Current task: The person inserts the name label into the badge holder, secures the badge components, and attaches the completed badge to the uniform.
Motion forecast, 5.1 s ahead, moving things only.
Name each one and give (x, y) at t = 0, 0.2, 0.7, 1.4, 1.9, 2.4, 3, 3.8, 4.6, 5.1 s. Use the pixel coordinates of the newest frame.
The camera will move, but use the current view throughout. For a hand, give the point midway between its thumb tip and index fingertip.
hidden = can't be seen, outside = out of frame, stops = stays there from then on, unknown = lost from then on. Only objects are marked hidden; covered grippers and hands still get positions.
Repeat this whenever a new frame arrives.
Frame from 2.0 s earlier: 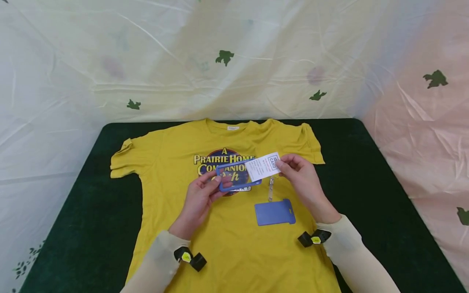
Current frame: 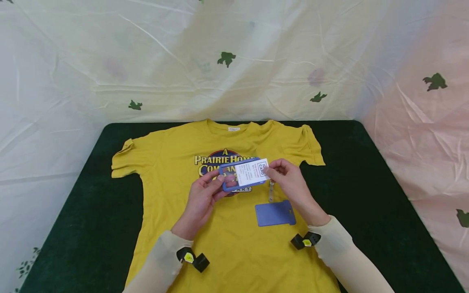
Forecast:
blue badge holder frame with clear window: (243, 175) (242, 175) (244, 175) (247, 175) (248, 175) (248, 176) (242, 176) (231, 175) stops
white printed name card: (252, 172) (251, 173) (249, 173) (247, 174) (246, 175) (245, 176) (240, 176) (228, 175) stops
left hand: (225, 173) (225, 174) (226, 175) (231, 175) (231, 174) (231, 175) (224, 175) (213, 175) stops
right hand: (267, 168) (266, 168) (263, 169) (261, 169) (259, 170) (259, 171) (273, 168) (284, 189) (286, 210) (287, 214)

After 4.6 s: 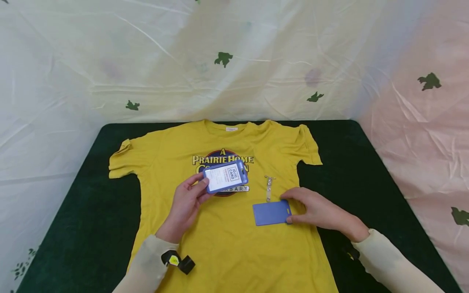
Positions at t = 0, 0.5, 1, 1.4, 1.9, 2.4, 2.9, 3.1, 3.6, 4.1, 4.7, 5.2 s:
blue badge holder frame with clear window: (226, 177) (225, 177) (227, 177) (227, 178) (228, 178) (228, 179) (229, 181) (230, 181) (231, 185) (233, 187) stops
white printed name card: (224, 177) (223, 177) (225, 177) (225, 178) (225, 178) (226, 179) (227, 181) (227, 181) (228, 185) stops
solid blue badge back cover: (273, 212) (273, 213) (273, 213) (274, 213) (277, 210) (276, 202) (274, 192) (272, 189) (269, 185) stops
left hand: (208, 176) (208, 176) (210, 177) (210, 177) (210, 176) (210, 177) (212, 178) (212, 179) (213, 181) stops
right hand: (283, 209) (284, 213) (283, 213) (284, 213) (289, 210) (289, 202) (286, 193) (285, 190) (282, 187) stops

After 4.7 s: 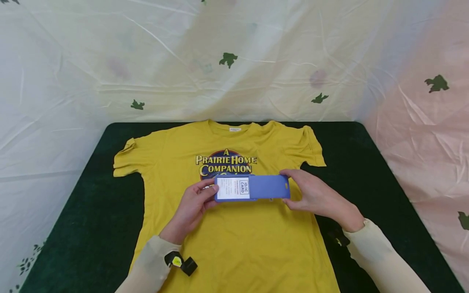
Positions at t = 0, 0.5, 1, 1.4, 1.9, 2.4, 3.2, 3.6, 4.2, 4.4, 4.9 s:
solid blue badge back cover: (270, 187) (270, 187) (269, 188) (267, 188) (265, 188) (263, 188) (260, 188) (259, 188) (257, 188) stops
right hand: (282, 188) (282, 189) (281, 189) (280, 189) (278, 189) (276, 189) (273, 188) (272, 188) unknown

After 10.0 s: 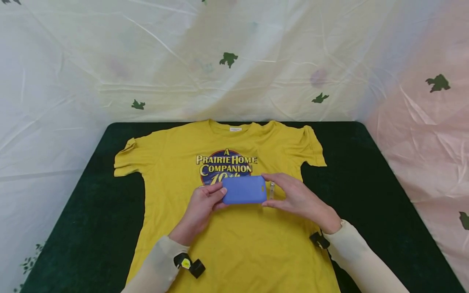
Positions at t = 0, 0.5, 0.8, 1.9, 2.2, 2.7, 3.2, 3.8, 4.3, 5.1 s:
blue badge holder frame with clear window: (244, 190) (244, 190) (244, 190) (245, 179) (246, 180) (247, 182) (248, 181) (248, 187) (247, 189) (243, 190)
white printed name card: hidden hidden hidden hidden (244, 180) (246, 183) (247, 183) (247, 190) (247, 192) (243, 192)
left hand: (227, 186) (227, 187) (227, 187) (232, 187) (236, 192) (241, 199) (243, 202) (233, 174) (238, 177) (235, 179)
right hand: (263, 191) (263, 191) (264, 191) (267, 177) (265, 175) (265, 172) (265, 170) (262, 171) (259, 171) (273, 162)

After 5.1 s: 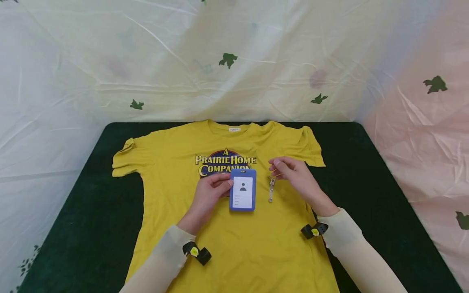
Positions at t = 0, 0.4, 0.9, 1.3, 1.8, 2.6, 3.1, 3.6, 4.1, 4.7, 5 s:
metal badge clip with clear strap: (272, 190) (272, 190) (272, 190) (271, 190) (271, 191) (272, 191) (272, 191) (272, 186) (271, 179) (267, 172) (266, 170)
right hand: (272, 162) (276, 165) (274, 175) (273, 178) (272, 181) (271, 182) (273, 185) (275, 179) (274, 169) (271, 162) (267, 161)

